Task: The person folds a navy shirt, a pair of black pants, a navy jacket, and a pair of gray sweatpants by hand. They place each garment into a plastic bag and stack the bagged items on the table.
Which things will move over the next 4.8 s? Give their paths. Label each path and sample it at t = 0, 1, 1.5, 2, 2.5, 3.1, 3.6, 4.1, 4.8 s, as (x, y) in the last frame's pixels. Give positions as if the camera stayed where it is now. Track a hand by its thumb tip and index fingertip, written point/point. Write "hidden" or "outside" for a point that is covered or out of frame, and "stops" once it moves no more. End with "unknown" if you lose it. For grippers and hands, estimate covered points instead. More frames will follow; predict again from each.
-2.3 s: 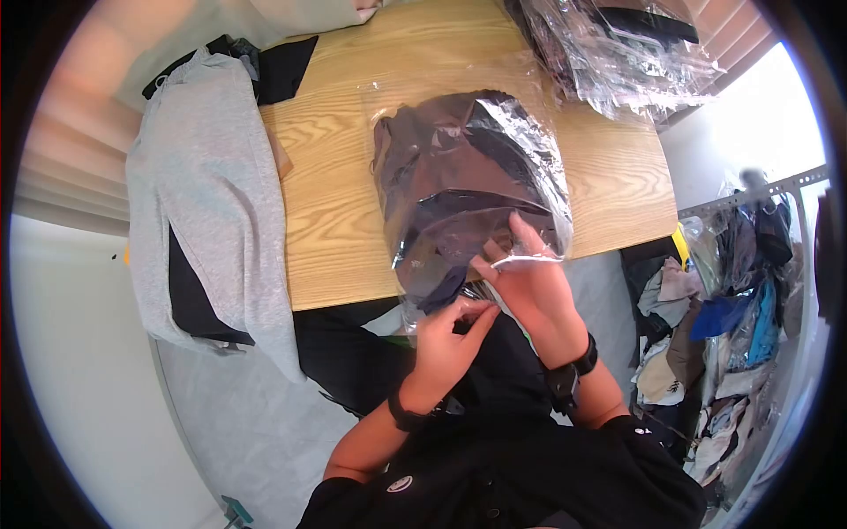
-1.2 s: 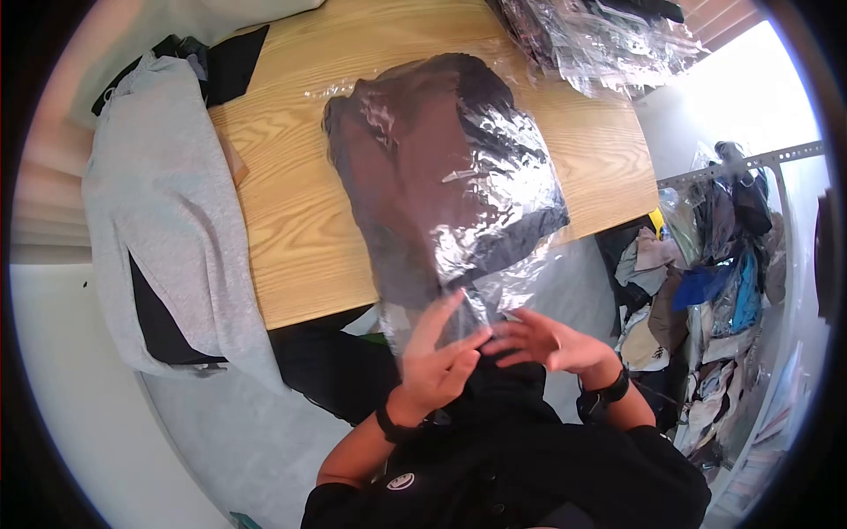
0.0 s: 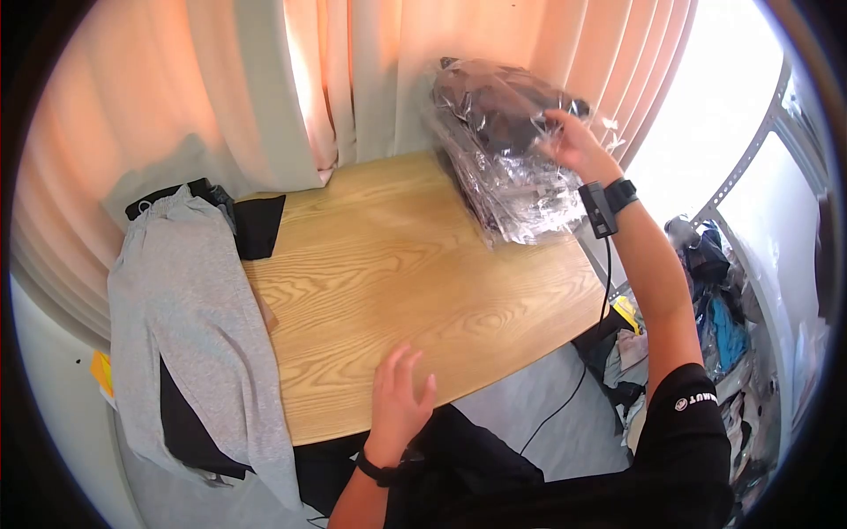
gray sweatpants: (196, 324) (196, 324) (196, 324) (182, 322) (216, 412) (252, 409) (372, 374) (377, 376) (372, 368)
left hand: (432, 375)/(420, 353) (429, 379)/(416, 363) (366, 389)/(353, 375) (251, 417)/(239, 413) outside (245, 494)/(235, 483) (198, 454)/(173, 443) (151, 471)/(145, 468) (377, 528)/(368, 505)
right hand: (553, 107)/(547, 106) (562, 106)/(554, 103) (624, 259)/(604, 249) (475, 387)/(473, 390) (377, 382)/(361, 369) (218, 359)/(208, 316) (507, 263)/(508, 235) (485, 275)/(494, 251) (568, 321)/(534, 298)

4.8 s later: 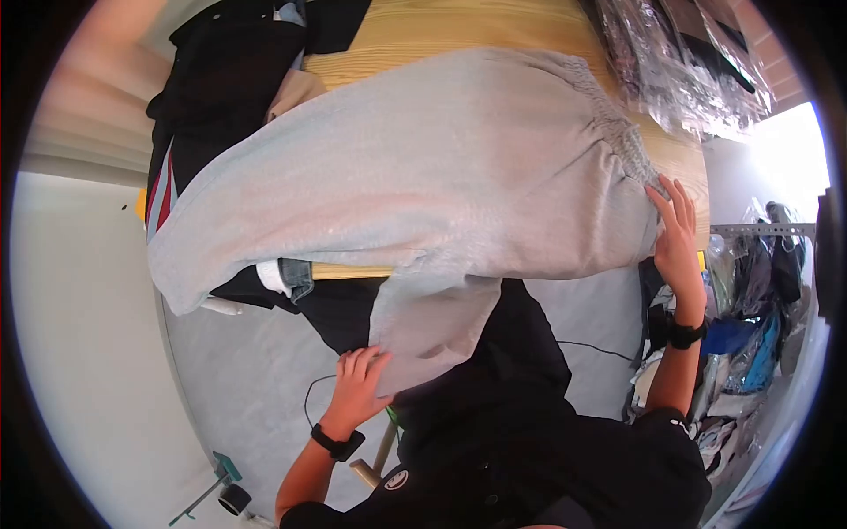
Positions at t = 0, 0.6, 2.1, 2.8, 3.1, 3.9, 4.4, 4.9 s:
gray sweatpants: (443, 198) (434, 276) (392, 230) (408, 212) (419, 215) (419, 224) (448, 212) (514, 198)
left hand: (392, 389)/(391, 361) (262, 449)/(254, 433) (163, 292)/(162, 282) (152, 239)/(148, 235) (183, 249)/(179, 259) (190, 309)/(196, 285) (146, 300)/(156, 262) (484, 283)/(486, 213)
right hand: (675, 234)/(655, 188) (700, 212)/(699, 197) (691, 165)/(700, 147) (698, 148)/(705, 138) (689, 165)/(704, 157) (649, 275)/(628, 238) (675, 252)/(657, 219) (673, 223)/(659, 197)

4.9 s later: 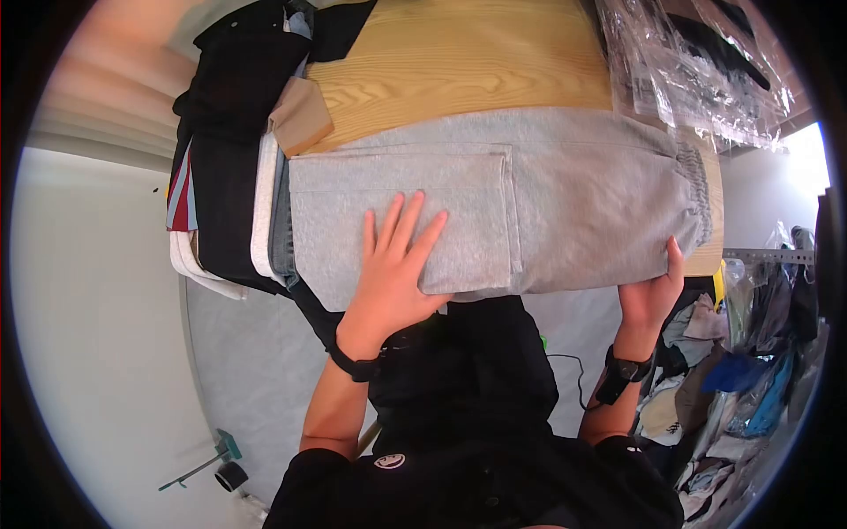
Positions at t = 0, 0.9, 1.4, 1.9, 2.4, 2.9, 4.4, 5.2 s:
gray sweatpants: (496, 205) (495, 206) (476, 204) (473, 208) (470, 211) (489, 207) (392, 221) (446, 179)
left hand: (453, 288)/(453, 218) (374, 161)/(360, 154) (326, 157)/(318, 151) (368, 286)/(339, 238) (325, 295)/(331, 271) (325, 288)/(315, 270) (272, 237)/(288, 220) (364, 298)/(356, 265)
right hand: (674, 241)/(660, 211) (488, 220)/(518, 183) (462, 200)/(471, 165) (488, 229)/(505, 188) (456, 176)/(461, 138) (684, 259)/(702, 251) (488, 309)/(490, 275) (521, 286)/(544, 256)

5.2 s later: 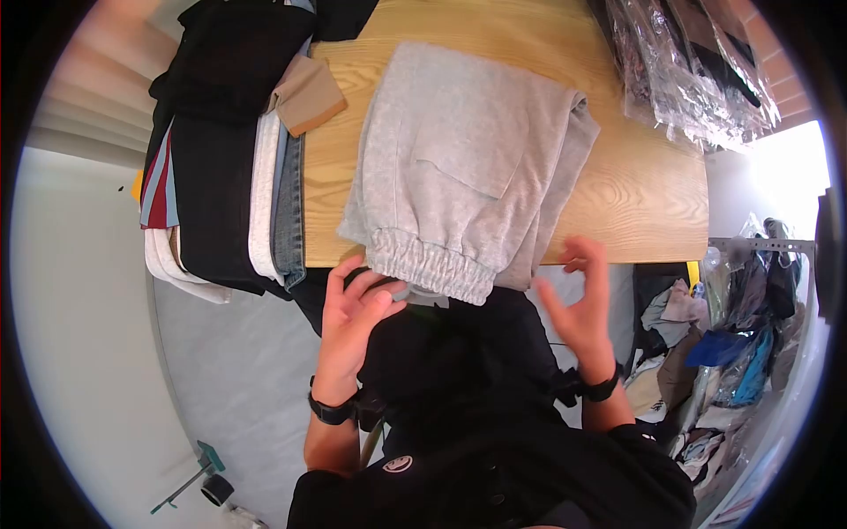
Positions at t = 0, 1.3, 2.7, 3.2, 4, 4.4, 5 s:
gray sweatpants: (463, 169) (485, 104) (485, 104) (485, 104) (504, 179) (521, 213) (529, 259)
clear plastic bag: hidden hidden (753, 331) (499, 124) (291, 45) (285, 66) (285, 66)
left hand: (392, 294)/(375, 258) (461, 236)/(431, 170) (482, 232)/(435, 177) (398, 337)/(384, 300) (242, 107)/(223, 99) (448, 292)/(420, 259) (542, 361)/(504, 262)
right hand: (548, 273)/(572, 243) (615, 272)/(619, 237) (680, 376)/(686, 364) (433, 396)/(410, 386) (573, 234)/(595, 188) (577, 287)/(617, 253) (556, 324)/(552, 268)

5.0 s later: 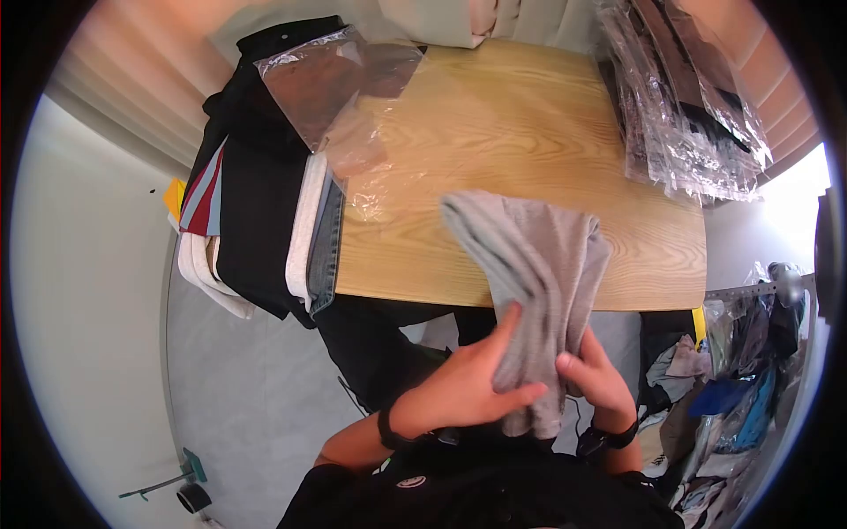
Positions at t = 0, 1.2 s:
clear plastic bag: (347, 119) (445, 147)
left hand: (542, 383)/(515, 299) (455, 244)/(455, 215)
right hand: (557, 356)/(557, 310) (570, 384)/(566, 335)

